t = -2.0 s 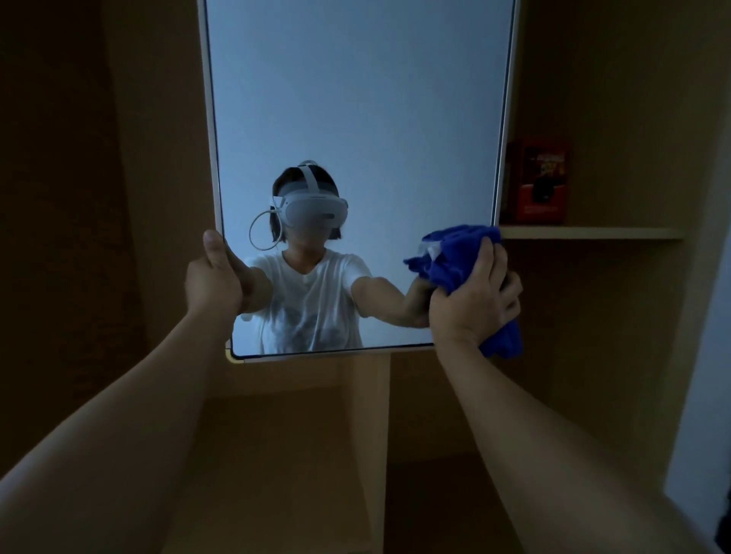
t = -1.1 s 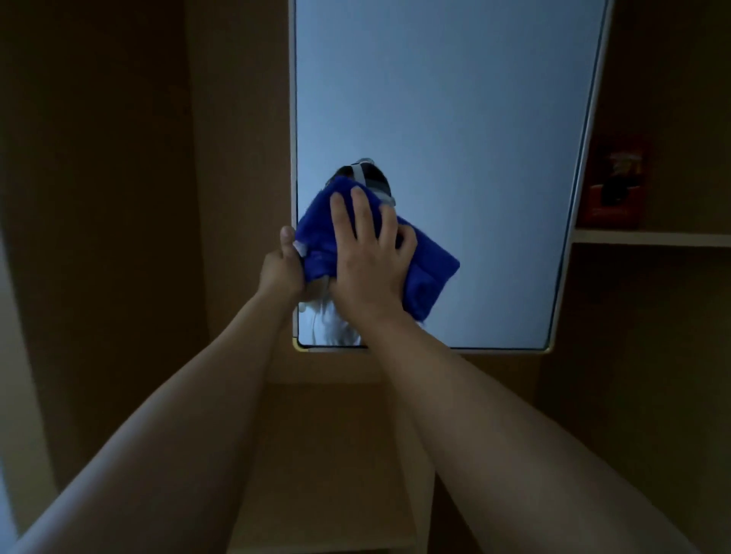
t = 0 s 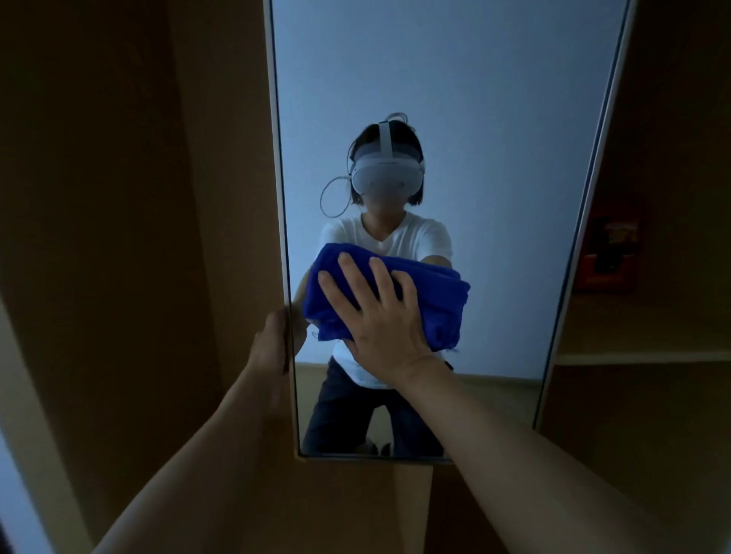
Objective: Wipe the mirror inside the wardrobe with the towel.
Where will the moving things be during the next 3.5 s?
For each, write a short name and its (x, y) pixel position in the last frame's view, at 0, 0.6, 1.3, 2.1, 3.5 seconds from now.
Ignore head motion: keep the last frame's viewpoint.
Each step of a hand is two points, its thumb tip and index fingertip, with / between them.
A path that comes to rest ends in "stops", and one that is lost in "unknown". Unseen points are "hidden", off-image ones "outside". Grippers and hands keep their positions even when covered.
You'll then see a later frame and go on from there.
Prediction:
blue towel: (388, 297) (400, 73) outside outside outside
tall framed mirror: (440, 194) (462, 37) outside outside outside
left hand: (288, 307)/(305, 312) (255, 38)/(277, 73) outside outside outside
right hand: (340, 315)/(336, 265) (349, 126)/(338, 36) outside outside outside

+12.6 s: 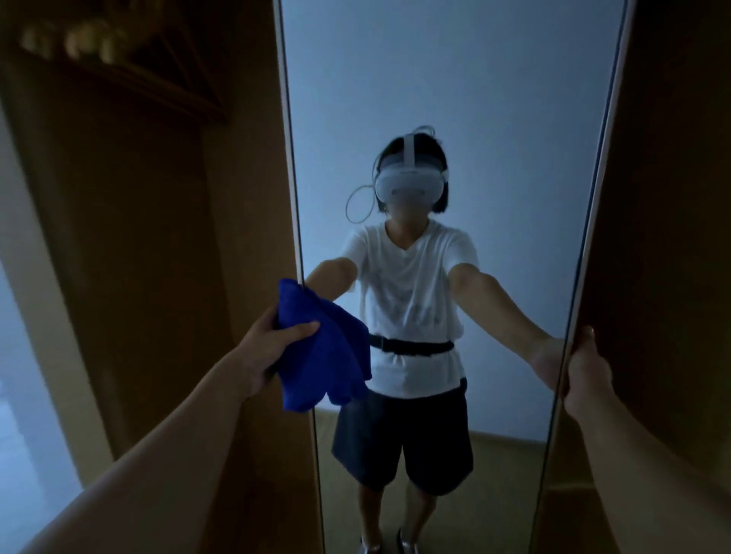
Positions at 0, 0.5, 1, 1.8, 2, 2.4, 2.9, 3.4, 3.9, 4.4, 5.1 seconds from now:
blue towel: (320, 346) (315, 250) (306, 145) outside (306, 52) (283, 110) (355, 59) outside outside outside outside
tall framed mirror: hidden (441, 253) (441, 233) (426, 211) (432, 222) (430, 242) (430, 242) (437, 215) (429, 196) (433, 190) (433, 186)
left hand: (323, 327)/(307, 302) (311, 217)/(288, 206) (297, 97)/(277, 90) outside outside (269, 58)/(228, 26) outside (275, 48)/(298, 98) (274, 54)/(311, 88) (273, 50)/(301, 98) (271, 53)/(314, 90)

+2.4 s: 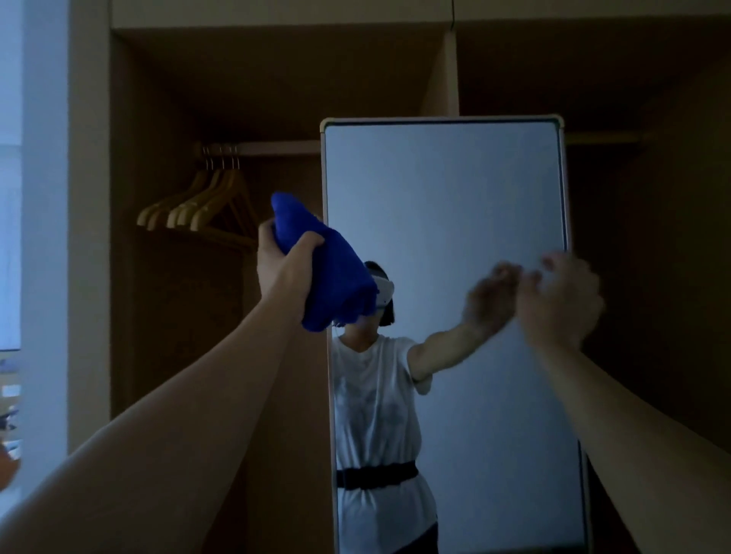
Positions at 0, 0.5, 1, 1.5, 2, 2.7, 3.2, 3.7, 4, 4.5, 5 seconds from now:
blue towel: (326, 265) (384, 236) (426, 117) (351, 130) (383, 138) (370, 139) (478, 146) (503, 191) (500, 198) (446, 185) (365, 225)
tall framed mirror: (452, 371) (452, 371) (454, 336) (446, 320) (449, 316) (448, 311) (447, 314) (442, 326) (441, 331) (447, 336) (452, 346)
left hand: (318, 232)/(290, 213) (344, 164)/(370, 179) (319, 217)/(333, 245) (319, 222)/(346, 243) (318, 220)/(338, 252) (317, 222)/(348, 245) (316, 221)/(339, 254) (317, 222)/(330, 248) (319, 224)/(324, 243) (321, 257)/(340, 275) (322, 262)/(352, 272)
right hand: (534, 268)/(544, 258) (371, 227)/(372, 183) (414, 135)/(421, 48) (281, 118)/(299, 102) (355, 107)/(349, 96) (330, 126)/(328, 92) (448, 124)/(466, 93) (476, 178)/(510, 139) (476, 183)/(507, 143) (418, 169)/(441, 124) (336, 235)/(340, 188)

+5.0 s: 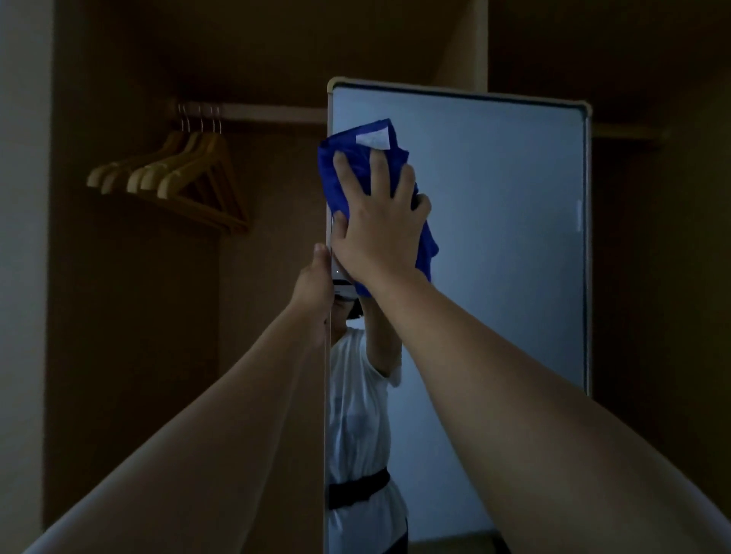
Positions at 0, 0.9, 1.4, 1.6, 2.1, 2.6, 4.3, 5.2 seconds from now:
blue towel: (375, 203) (421, 190) (557, 191) (561, 209) (546, 295) (481, 370) outside outside
tall framed mirror: (459, 348) (452, 342) (452, 344) (447, 345) (446, 363) (452, 400) hidden (464, 434)
left hand: (320, 245)/(353, 259) (313, 248)/(323, 271) (312, 245)/(337, 275) (310, 247)/(330, 266) (308, 293)/(309, 320) (314, 399)/(320, 406) unknown
right hand: (339, 213)/(347, 156) (389, 194)/(396, 140) (533, 176)/(565, 130) (533, 195)/(567, 151) (515, 285)/(544, 246) (450, 383)/(466, 338) outside outside

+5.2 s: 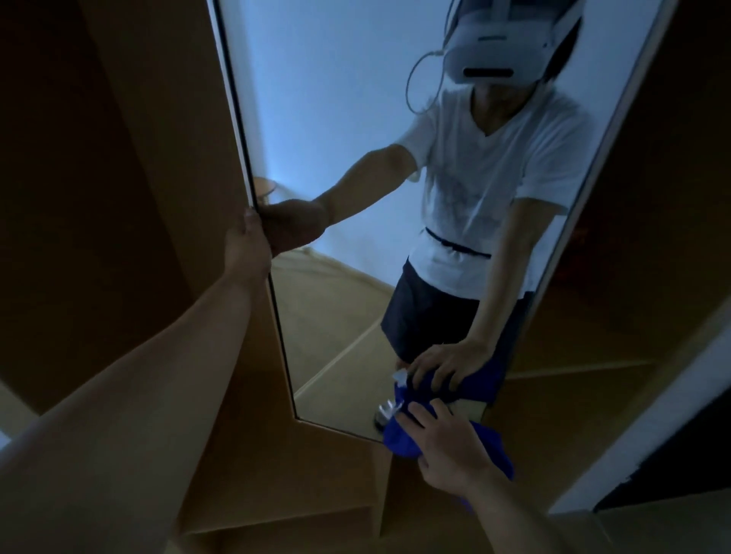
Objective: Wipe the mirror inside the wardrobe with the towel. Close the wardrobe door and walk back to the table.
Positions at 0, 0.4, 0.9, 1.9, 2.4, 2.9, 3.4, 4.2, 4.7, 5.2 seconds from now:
blue towel: (448, 448) (528, 465) (552, 407) (488, 481) (418, 489) (399, 439) (385, 422) (378, 419) (284, 465) outside
tall framed mirror: (417, 183) (409, 164) (411, 158) (412, 155) (392, 168) (382, 164) (373, 158) (371, 163) (372, 187) (372, 187)
left hand: (246, 208)/(258, 213) (251, 209)/(262, 217) (253, 219)/(252, 217) (475, 370)/(455, 388) (398, 344)/(390, 357) (379, 317)/(380, 332) (374, 289)/(372, 308) (354, 296)/(354, 311) (243, 392)/(294, 423) outside/(57, 544)
right hand: (417, 453)/(399, 411) (509, 450)/(497, 415) (539, 389)/(511, 341) (452, 461)/(444, 406) (381, 397)/(401, 402) (381, 351)/(397, 358) (364, 337)/(373, 347) (355, 347)/(362, 350) (256, 391)/(270, 392) outside/(81, 507)

